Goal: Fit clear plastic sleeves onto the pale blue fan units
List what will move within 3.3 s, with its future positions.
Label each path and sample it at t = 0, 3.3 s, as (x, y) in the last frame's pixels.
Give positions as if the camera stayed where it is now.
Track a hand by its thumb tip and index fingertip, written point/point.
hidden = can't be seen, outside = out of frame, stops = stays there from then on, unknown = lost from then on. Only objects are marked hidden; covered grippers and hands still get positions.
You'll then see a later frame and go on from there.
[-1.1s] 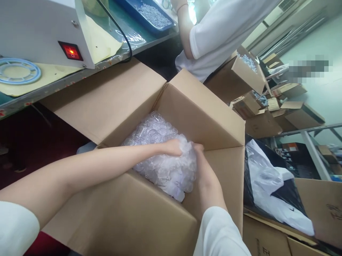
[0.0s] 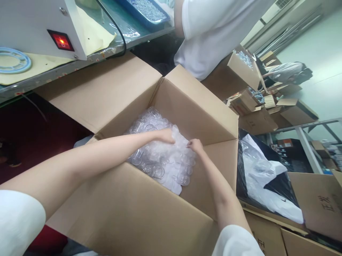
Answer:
right hand: (186, 138)/(186, 139) (181, 147)/(182, 151)

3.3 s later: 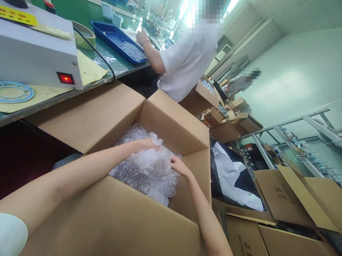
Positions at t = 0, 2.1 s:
right hand: (165, 159)/(166, 163) (176, 156)/(176, 156)

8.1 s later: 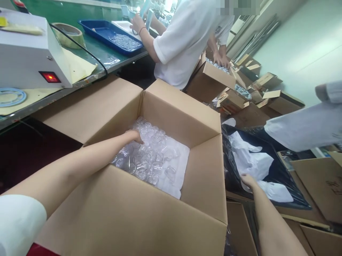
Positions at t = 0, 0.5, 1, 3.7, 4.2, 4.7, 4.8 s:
thin translucent plastic liner sheet: (170, 162) (170, 162) (166, 158) (147, 152) (151, 149) stops
left hand: (150, 147)/(144, 135) (171, 164)/(167, 165) (154, 172)/(149, 171) (137, 135)/(135, 133) (143, 129)/(141, 127) (149, 127)/(147, 126) (149, 127)/(147, 128)

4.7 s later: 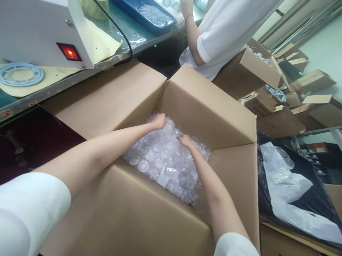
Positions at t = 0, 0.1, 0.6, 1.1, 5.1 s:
thin translucent plastic liner sheet: (170, 149) (170, 147) (178, 144) (173, 139) (171, 142)
left hand: (170, 121)/(166, 120) (170, 122)/(166, 122) (166, 120)/(164, 118) (169, 102)/(168, 106) unknown
right hand: (180, 132)/(181, 133) (176, 133)/(177, 133) (199, 131)/(200, 133) (181, 135)/(182, 135) (163, 151)/(164, 151)

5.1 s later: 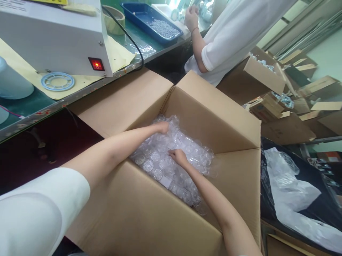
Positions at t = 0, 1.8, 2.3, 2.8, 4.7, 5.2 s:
thin translucent plastic liner sheet: (175, 144) (175, 118) (177, 135) (178, 140) (177, 147) (176, 145)
right hand: (168, 152)/(169, 152) (171, 124)/(172, 122) (184, 126)/(181, 128) (190, 127)/(190, 131) (186, 147)/(185, 148) (188, 141)/(182, 143)

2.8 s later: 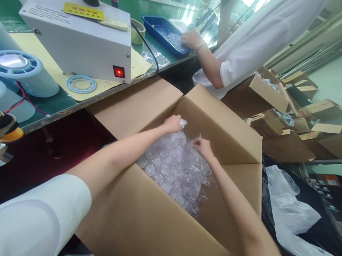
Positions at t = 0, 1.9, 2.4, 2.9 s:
thin translucent plastic liner sheet: (183, 148) (181, 155) (180, 153) (183, 158)
right hand: (195, 136)/(195, 140) (190, 155)/(188, 156) (192, 150)/(186, 151) (202, 152)/(201, 153)

